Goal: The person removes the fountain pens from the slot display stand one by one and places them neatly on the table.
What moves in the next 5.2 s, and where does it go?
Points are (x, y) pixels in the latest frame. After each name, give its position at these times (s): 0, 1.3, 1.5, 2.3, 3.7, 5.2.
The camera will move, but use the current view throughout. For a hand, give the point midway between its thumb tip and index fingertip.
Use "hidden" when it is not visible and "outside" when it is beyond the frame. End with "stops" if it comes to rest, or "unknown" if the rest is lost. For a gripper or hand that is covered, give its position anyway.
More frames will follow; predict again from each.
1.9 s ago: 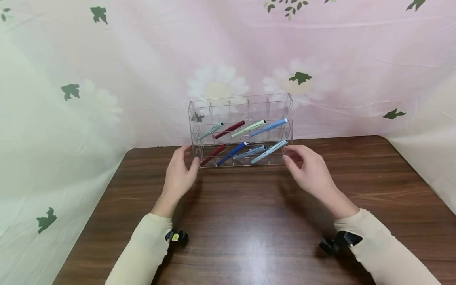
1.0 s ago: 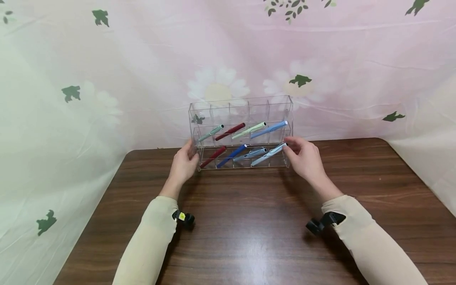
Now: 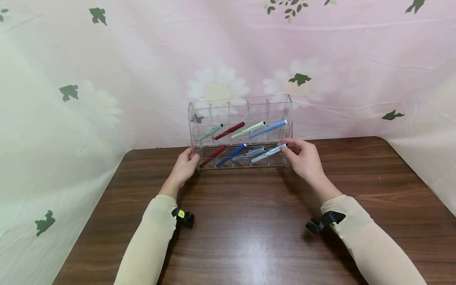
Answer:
pale blue fountain pen: (269, 154) (289, 146) (293, 147) (308, 165) (301, 184) (299, 183)
right hand: (287, 144) (309, 136) (313, 135) (318, 141) (299, 160) (301, 160)

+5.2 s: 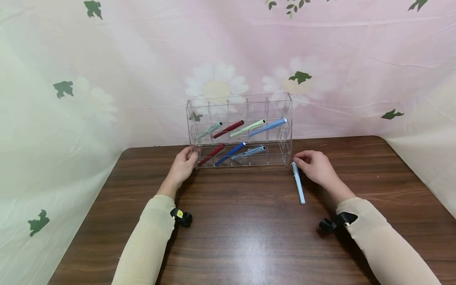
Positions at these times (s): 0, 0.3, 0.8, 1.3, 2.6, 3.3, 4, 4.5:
sky blue fountain pen: (268, 127) (268, 127) (268, 127) (268, 127) (268, 127) (274, 124) (289, 121) (297, 120)
right hand: (300, 159) (304, 150) (301, 142) (299, 135) (288, 119) (294, 117) (311, 112) (323, 111)

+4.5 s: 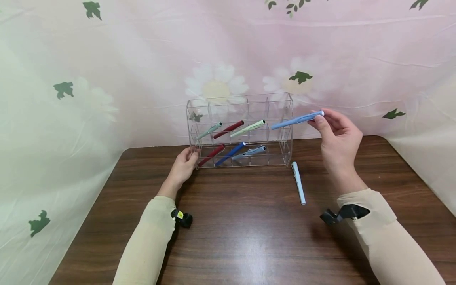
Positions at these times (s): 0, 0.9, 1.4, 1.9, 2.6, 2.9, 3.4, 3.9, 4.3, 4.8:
sky blue fountain pen: (297, 120) (310, 143) (318, 157) (315, 166) (311, 175) (310, 179) (308, 183) (306, 184) (306, 184) (307, 190)
right hand: (323, 111) (334, 123) (329, 131) (322, 140) (316, 149) (312, 154) (308, 159) (306, 162) (307, 162) (310, 161)

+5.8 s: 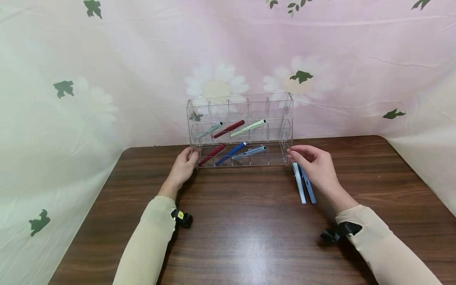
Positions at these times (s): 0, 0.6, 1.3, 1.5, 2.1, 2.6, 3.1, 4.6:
gray-blue fountain pen: (249, 152) (249, 152) (249, 152) (249, 153) (252, 152) (259, 149) (267, 145) (306, 158)
right hand: (295, 151) (279, 151) (268, 149) (267, 150) (271, 147) (278, 143) (291, 136) (325, 133)

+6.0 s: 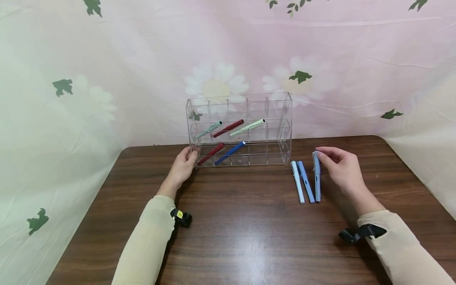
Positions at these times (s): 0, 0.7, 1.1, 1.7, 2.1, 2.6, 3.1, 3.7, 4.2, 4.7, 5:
right hand: (323, 151) (315, 158) (313, 160) (313, 161) (315, 159) (312, 152) (298, 147) (280, 147) (269, 147) (260, 145) (254, 145)

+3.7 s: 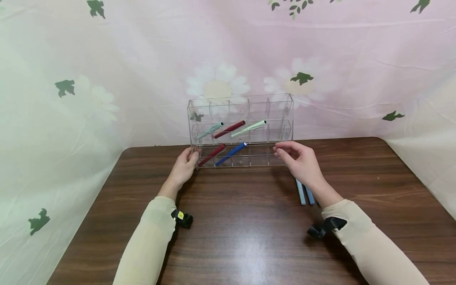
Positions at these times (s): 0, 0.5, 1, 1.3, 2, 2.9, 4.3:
dark blue fountain pen: (232, 154) (232, 154) (232, 154) (232, 154) (231, 154) (234, 152) (255, 146)
right hand: (281, 148) (270, 148) (261, 146) (256, 146) (250, 145) (250, 146) (276, 137)

